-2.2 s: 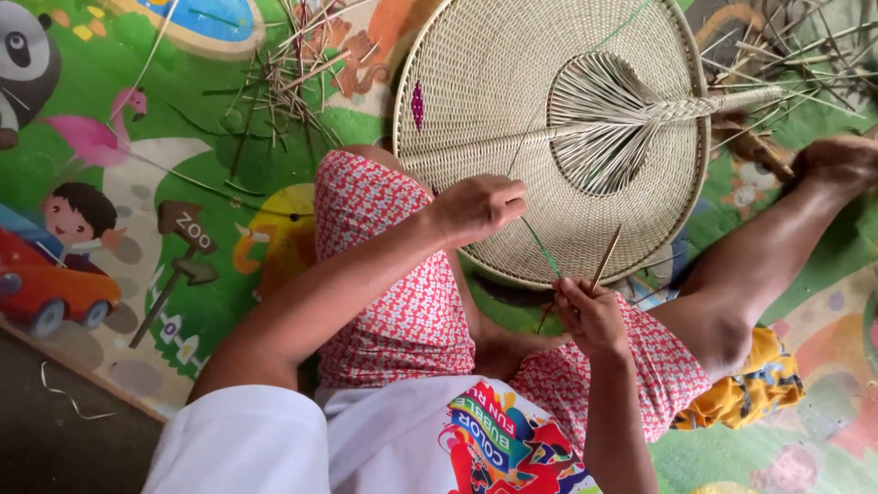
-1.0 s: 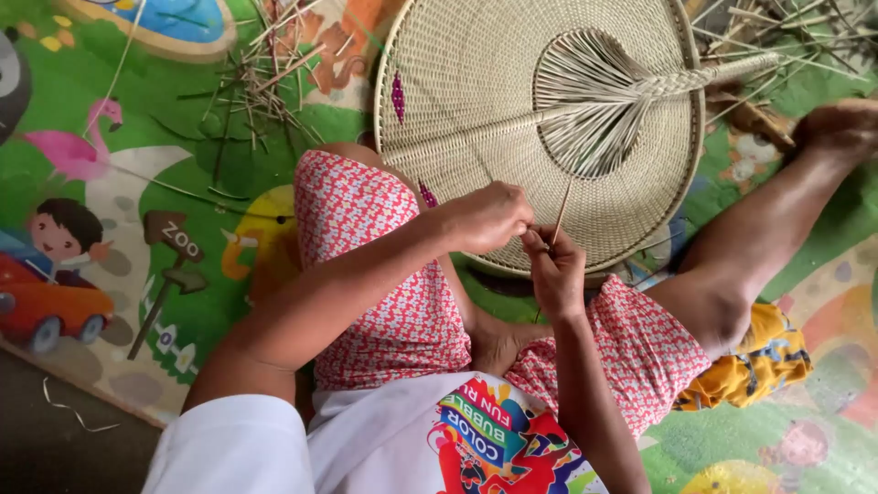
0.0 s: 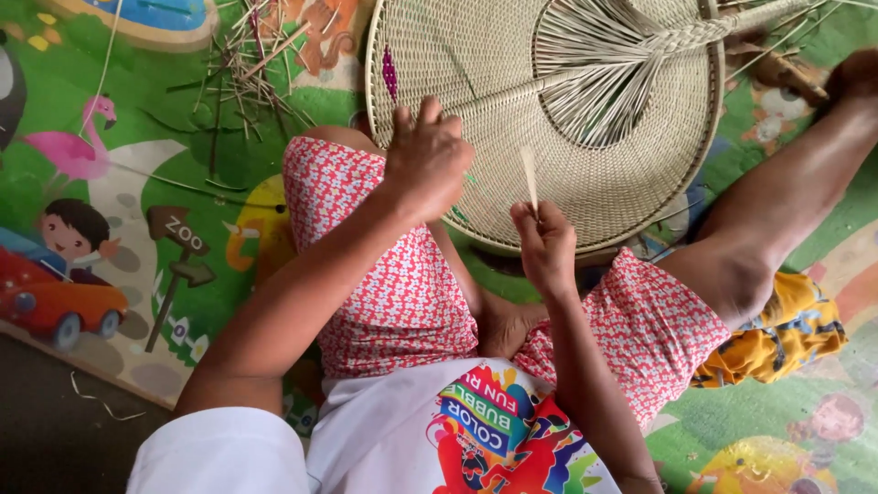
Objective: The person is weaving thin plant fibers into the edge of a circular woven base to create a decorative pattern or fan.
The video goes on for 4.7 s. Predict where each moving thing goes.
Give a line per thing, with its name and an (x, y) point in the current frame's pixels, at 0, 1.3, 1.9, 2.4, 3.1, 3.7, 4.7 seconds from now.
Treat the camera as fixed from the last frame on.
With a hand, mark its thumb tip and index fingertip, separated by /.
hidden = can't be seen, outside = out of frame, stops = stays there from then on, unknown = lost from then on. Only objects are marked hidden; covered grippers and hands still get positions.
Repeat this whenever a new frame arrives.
round woven fan: (542, 88) (540, 90) (538, 88) (529, 78) stops
long green fiber strip: (453, 69) (391, 89) (404, 67) (422, 92) (377, 85) stops
thin pointed wooden stick: (531, 185) (619, 209) (628, 195) (640, 180) (480, 216) stops
left hand: (455, 163)/(451, 175) (427, 163)/(426, 170) (388, 67)/(385, 71) (398, 95)/(405, 104) (422, 165)/(425, 169) (430, 163)/(432, 170) (440, 172)/(436, 183)
right hand: (515, 210)/(516, 211) (587, 235)/(613, 229) (620, 230)/(629, 219) (635, 220)/(647, 194) (519, 255)/(505, 229) (513, 247)/(495, 229) (504, 238)/(493, 222)

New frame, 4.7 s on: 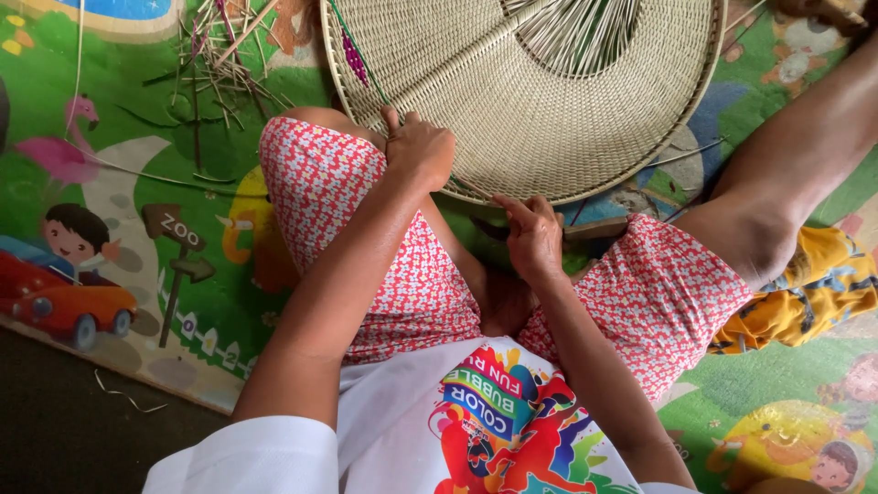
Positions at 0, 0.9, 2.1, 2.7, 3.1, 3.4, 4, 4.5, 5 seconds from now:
long green fiber strip: (365, 66) (364, 68) (372, 72) (369, 70) (368, 72) (369, 71) (376, 97) stops
thin pointed wooden stick: (480, 192) (483, 189) (519, 167) (501, 166) (497, 164) (482, 168) (535, 149) (634, 159) (645, 130)
left hand: (434, 151)/(432, 163) (431, 150)/(432, 158) (436, 150)/(436, 162) (437, 159)/(437, 166) (437, 154)/(439, 159) (438, 152)/(439, 156) (487, 189)/(497, 186) (487, 185)/(485, 180) (488, 178)/(482, 177)
right hand: (508, 213)/(495, 198) (514, 212)/(500, 198) (536, 198)/(530, 176) (482, 201)/(487, 193) (494, 193)/(496, 197) (477, 189)/(481, 196) (509, 187)/(510, 196) (597, 185)/(622, 177) (636, 153)/(650, 159)

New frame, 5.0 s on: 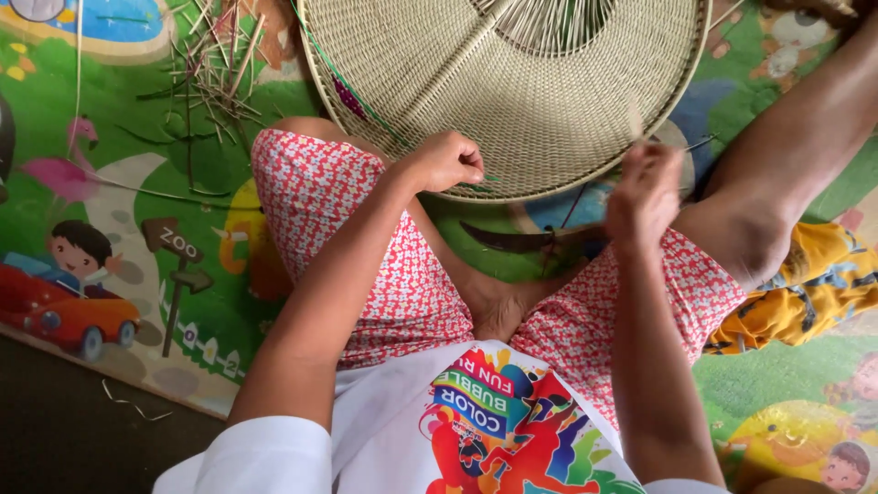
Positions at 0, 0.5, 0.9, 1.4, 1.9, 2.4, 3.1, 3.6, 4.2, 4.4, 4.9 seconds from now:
thin pointed wooden stick: (635, 126) (513, 193) (514, 193) (509, 192) (511, 191) (551, 175) (507, 157) (551, 150) (531, 197) (529, 196) (523, 195)
left hand: (481, 181)/(475, 180) (462, 172)/(460, 179) (462, 170)/(459, 179) (462, 169)/(455, 179) (463, 170)/(453, 176) (476, 175)/(458, 176) (481, 180)/(467, 176) (515, 192)/(514, 193) (494, 188)/(489, 184) (482, 182)/(476, 185) (477, 179)/(467, 183)
right hand: (627, 150)/(642, 155) (533, 204)/(536, 203) (537, 201)/(541, 201) (530, 202)/(533, 199) (531, 200)/(533, 197) (561, 191)/(566, 181) (508, 191)/(512, 193) (526, 185)/(532, 186) (548, 205)/(554, 204) (545, 204)/(551, 203) (540, 203)/(546, 201)

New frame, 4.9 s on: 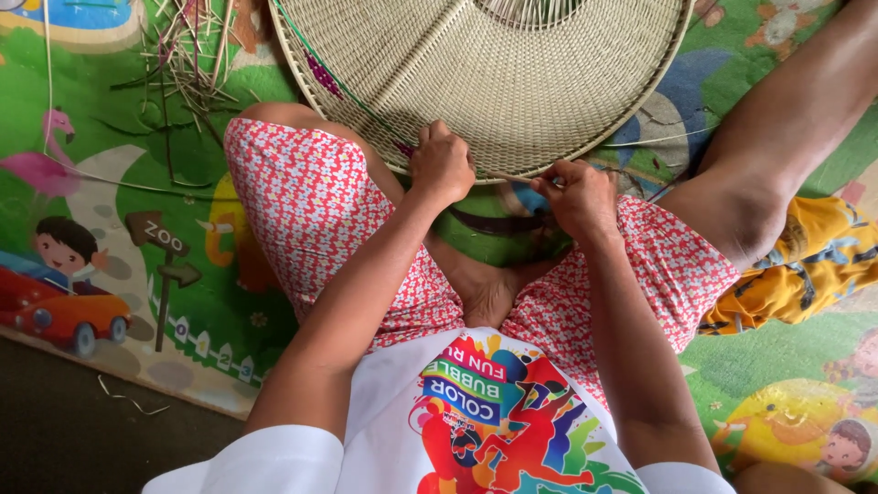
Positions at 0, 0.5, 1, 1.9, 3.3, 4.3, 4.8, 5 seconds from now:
long green fiber strip: (350, 93) (351, 94) (351, 91) (353, 91) (355, 102) (559, 154) (668, 182) (667, 159)
thin pointed wooden stick: (519, 178) (545, 161) (541, 161) (536, 161) (491, 147) hidden hidden hidden
left hand: (470, 164)/(460, 168) (472, 162)/(459, 157) (469, 160)/(453, 156) (465, 158)/(463, 159) (475, 190)/(472, 168) (482, 226)/(483, 191) stops
right hand: (536, 186)/(543, 183) (555, 172)/(564, 169) (549, 172)/(560, 173) (547, 173)/(555, 175) (494, 180)/(500, 179) unknown

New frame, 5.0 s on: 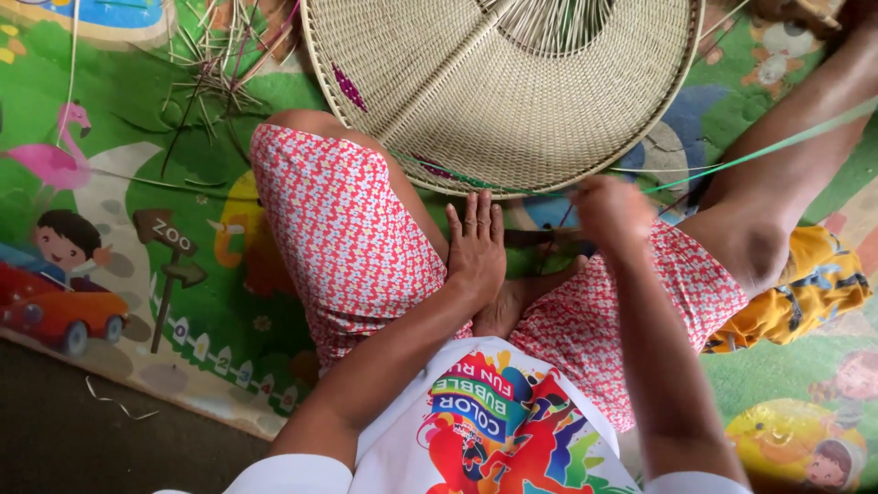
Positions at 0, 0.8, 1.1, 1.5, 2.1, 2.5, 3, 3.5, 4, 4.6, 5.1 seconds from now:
long green fiber strip: (672, 184) (701, 204) (687, 210) (691, 211) (695, 202) (701, 205) (704, 200) (703, 200) (706, 196) stops
thin pointed wooden stick: hidden (614, 188) (536, 175) (537, 171) (534, 179) (541, 173) (543, 169) (546, 170) stops
right hand: (578, 198)/(583, 205) (602, 217)/(606, 208) (542, 208)/(547, 208) (533, 208)/(540, 206) (540, 214)/(541, 210) (529, 211)/(533, 211) (527, 206)/(532, 208) (528, 208)/(532, 208) stops

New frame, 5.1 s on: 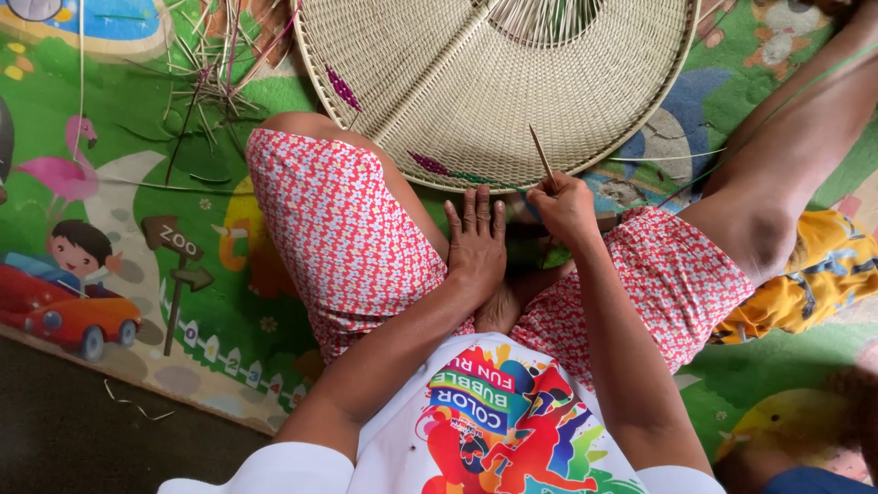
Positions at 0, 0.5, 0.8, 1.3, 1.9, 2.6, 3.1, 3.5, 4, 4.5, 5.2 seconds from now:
round woven fan: (492, 26) (492, 26) (492, 26) (492, 26) (492, 26) (502, 6) (510, 0) (500, 5) stops
long green fiber strip: (700, 174) (700, 176) (701, 179) (712, 161) (712, 161) (712, 161) (712, 161) (712, 161) (634, 105) (619, 106) (410, 80)
thin pointed wooden stick: (543, 158) (544, 158) (547, 159) (523, 190) (487, 237) stops
curved knife with wooden handle: (536, 231) (536, 231) (536, 231) (536, 231) (552, 240) (696, 103) (679, 122) (549, 147) (545, 127) (544, 121) (569, 149)
left hand: (495, 238)/(499, 204) (494, 239)/(499, 204) (490, 234)/(496, 204) (435, 140)/(438, 129) (429, 121)/(430, 106) (347, 51)/(315, 49) (362, 30)/(350, 8) (516, 222)/(528, 194) (514, 187)/(515, 181) (510, 189)/(512, 182) (412, 176)/(414, 185)
right hand: (532, 198)/(533, 199) (532, 197)/(534, 198) (529, 196)/(533, 197) (548, 199)/(543, 205) (520, 243)/(522, 226) (671, 109)/(684, 113) (651, 120)/(668, 132) (511, 157)/(511, 147) (512, 145)/(524, 137) (514, 140)/(528, 129) (515, 149)/(518, 156)

